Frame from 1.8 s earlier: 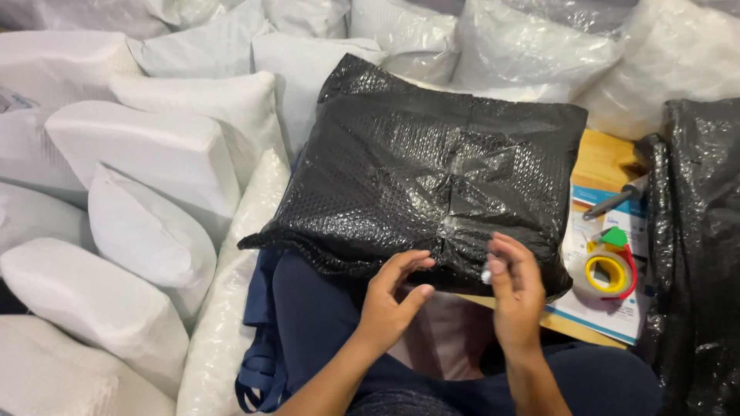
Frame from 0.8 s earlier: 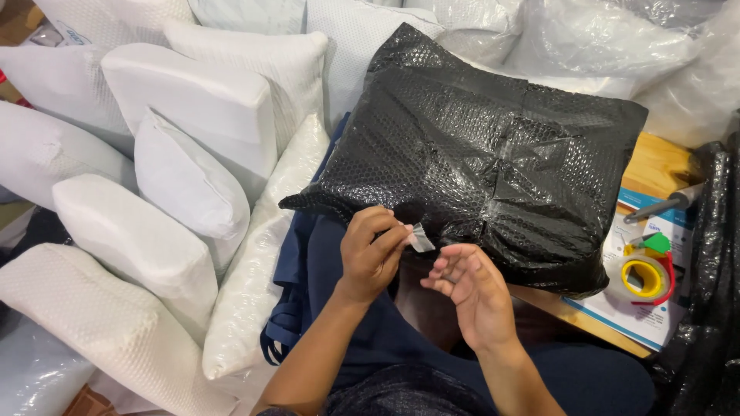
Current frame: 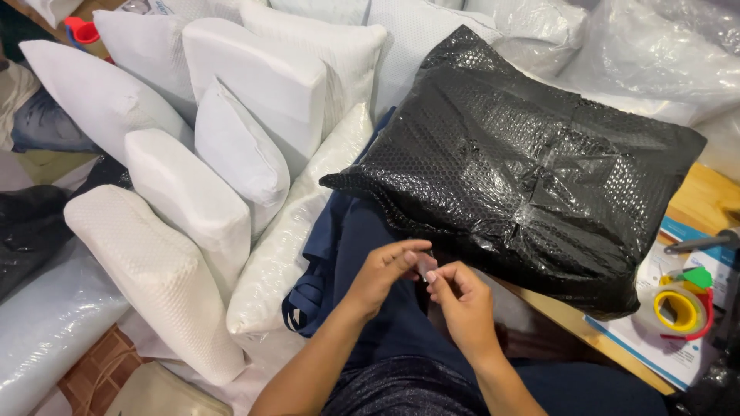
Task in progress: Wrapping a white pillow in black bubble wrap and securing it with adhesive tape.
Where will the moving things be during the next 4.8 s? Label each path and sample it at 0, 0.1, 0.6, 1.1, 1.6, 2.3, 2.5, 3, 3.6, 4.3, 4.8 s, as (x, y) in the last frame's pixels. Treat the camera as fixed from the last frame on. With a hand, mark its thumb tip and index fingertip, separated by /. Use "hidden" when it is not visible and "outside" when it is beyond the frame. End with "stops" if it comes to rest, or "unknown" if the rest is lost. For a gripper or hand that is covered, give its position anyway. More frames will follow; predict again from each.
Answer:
pillow wrapped in black bubble wrap: (526, 173) (526, 173) (526, 173) (526, 173) (520, 175) (521, 163) (522, 168) (516, 155) stops
small piece of clear tape: (425, 267) (425, 276) (426, 277) (459, 259) (439, 221) (425, 210) (430, 193) (451, 177) (453, 186) (416, 182) (394, 177)
left hand: (413, 255)/(429, 246) (423, 268)/(428, 263) (426, 273)/(429, 267) (351, 213)/(307, 185) (358, 181)/(355, 177) (367, 164)/(365, 159) (370, 164)/(361, 166) (361, 169)/(375, 164) (373, 169)/(366, 163) (377, 164)/(373, 161) (367, 161)/(367, 159)
right hand: (432, 278)/(429, 283) (427, 284)/(426, 284) (430, 278)/(434, 273) (446, 254)/(457, 250) (435, 224)/(442, 217) (427, 223)/(426, 206) (430, 214)/(433, 190) (441, 202)/(454, 176) (448, 203)/(457, 182) (414, 208)/(419, 182) (395, 206)/(397, 174)

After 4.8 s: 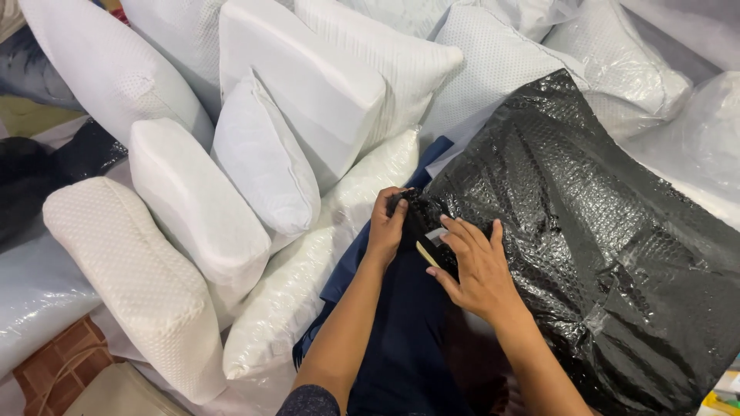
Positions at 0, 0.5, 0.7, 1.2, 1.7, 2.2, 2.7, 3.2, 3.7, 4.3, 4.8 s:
small piece of clear tape: (436, 236) (452, 216) (487, 195) (469, 198) (470, 196) (460, 192) (467, 171) (455, 158) (461, 167) (459, 175) (467, 173)
left hand: (404, 198)/(404, 196) (419, 188)/(420, 191) (419, 184)/(417, 186) (428, 187)/(409, 185) (423, 188)/(434, 181) (435, 197)/(434, 179) (433, 192)/(439, 183) (427, 186)/(424, 184) (427, 186)/(430, 189) (431, 201)/(435, 175) (444, 201)/(433, 186)
right hand: (429, 268)/(442, 236) (446, 238)/(456, 215) (466, 222)/(495, 197) (454, 237)/(473, 199) (452, 240)/(474, 200) (451, 239)/(470, 198) (469, 194)/(480, 177) (444, 199)/(459, 158) (455, 217)/(466, 169) (460, 233)/(463, 176) (467, 215)/(474, 176)

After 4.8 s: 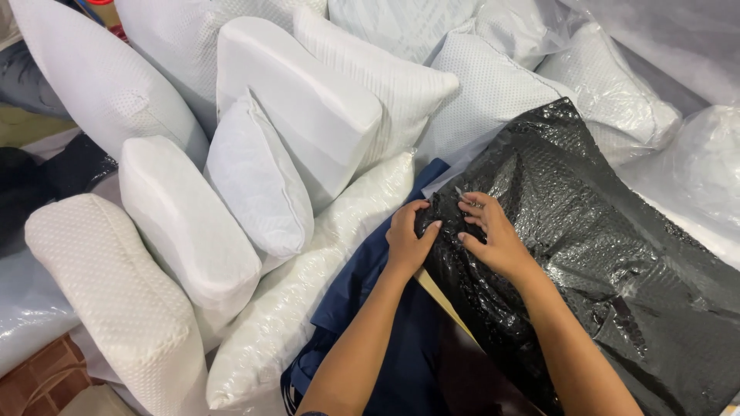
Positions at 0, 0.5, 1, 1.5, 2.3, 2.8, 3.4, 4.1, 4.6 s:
pillow wrapped in black bubble wrap: (584, 272) (586, 263) (583, 252) (580, 244) (582, 248) (582, 253) (583, 260) (595, 272) (591, 276)
small piece of clear tape: (461, 194) (458, 181) (442, 184) (432, 189) (441, 192) (449, 190) (448, 197) hidden hidden
left hand: (438, 221)/(427, 206) (440, 219)/(435, 201) (440, 216)/(440, 199) (438, 215)/(440, 199) (441, 217)/(441, 203) (444, 221)/(445, 207) (441, 226)/(444, 206) (444, 197)/(446, 203) (457, 198)/(437, 190)
right hand: (461, 236)/(468, 198) (461, 174)/(460, 176) (444, 179)/(448, 182) (438, 178)/(448, 186) (444, 191)/(459, 180) (457, 176)/(459, 176) (450, 225)/(455, 195) (448, 222)/(453, 198) (542, 288)/(559, 260)

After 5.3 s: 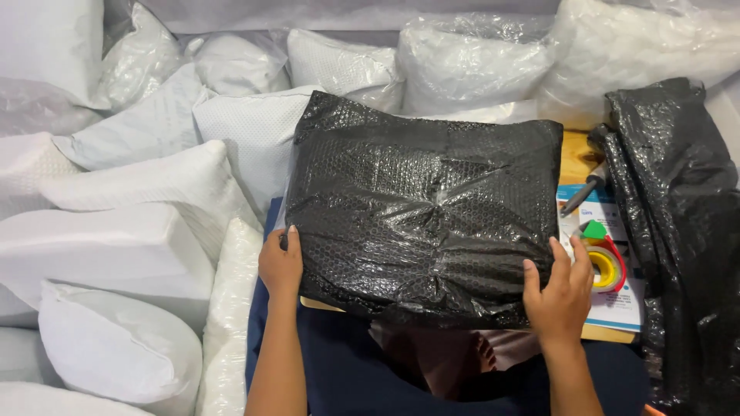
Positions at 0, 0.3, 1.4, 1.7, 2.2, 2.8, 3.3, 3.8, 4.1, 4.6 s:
pillow wrapped in black bubble wrap: (425, 210) (427, 212) (443, 229) (437, 235) (405, 254) (388, 260) (388, 265) (426, 248) (417, 244) (403, 256)
left hand: (292, 232)/(285, 234) (293, 227)/(288, 235) (339, 265)/(310, 286) (332, 268)/(296, 276) (258, 235)/(241, 231) (310, 304)/(284, 295) (305, 278)/(298, 267) (345, 201)/(322, 188) (305, 217)/(295, 205) (296, 357)/(299, 341)
right hand: (528, 264)/(554, 241) (517, 269)/(540, 248) (537, 224)/(543, 222) (536, 241)/(553, 231) (487, 359)/(485, 334) (465, 219)/(477, 212) (444, 246)/(455, 241) (481, 285)/(490, 285) (505, 301)/(509, 290) (470, 152)/(488, 135)

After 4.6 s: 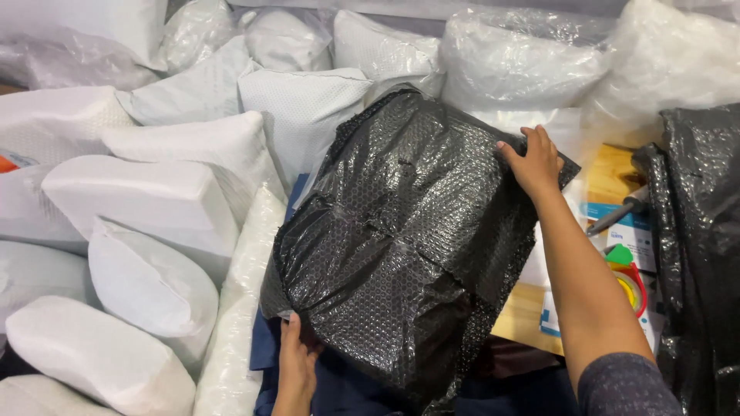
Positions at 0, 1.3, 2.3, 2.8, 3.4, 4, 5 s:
pillow wrapped in black bubble wrap: (410, 243) (440, 225) (447, 228) (446, 230) (446, 227) (449, 235) (441, 246)
colorful tape dispenser with tape roll: (626, 287) (626, 287) (626, 287) (626, 287) (626, 287) (626, 287) (632, 324)
left hand: (291, 319)/(299, 306) (332, 160)/(301, 131) (363, 290)/(370, 273) (385, 331)/(398, 308) (401, 331)/(415, 326) (405, 329)/(411, 325) (392, 368)/(397, 360)
right hand: (500, 146)/(524, 130) (586, 291)/(584, 303) (479, 348)/(484, 331) (443, 348)/(447, 328) (450, 349)/(445, 343) (459, 342)/(457, 338) (642, 338)/(667, 328)

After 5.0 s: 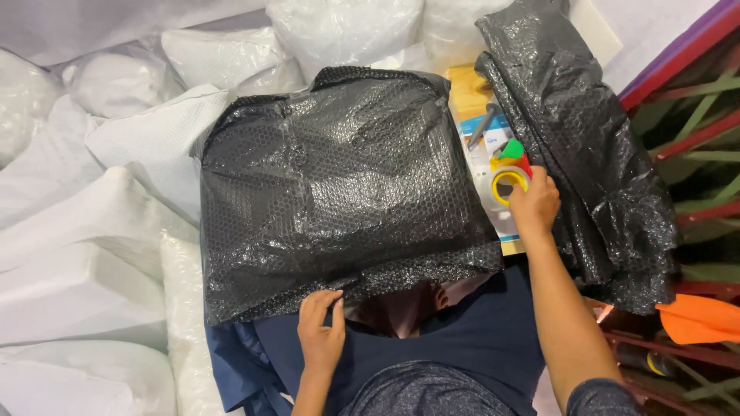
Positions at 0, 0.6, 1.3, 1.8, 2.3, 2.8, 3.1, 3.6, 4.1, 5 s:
colorful tape dispenser with tape roll: (509, 181) (407, 289) (399, 324) (395, 329) (393, 334) (386, 331) stops
left hand: (340, 305)/(340, 295) (389, 290)/(391, 261) (387, 308)/(390, 283) (391, 306)/(395, 288) (387, 309)/(393, 294) (390, 316)/(393, 303) stops
right hand: (520, 188)/(530, 172) (419, 298)/(422, 277) (400, 288)/(406, 290) (402, 291)/(410, 293) (408, 282)/(414, 288) (405, 280)/(396, 292) (400, 297)/(401, 297) (404, 284)/(396, 295) (403, 292)/(403, 295) (400, 296)/(401, 297)

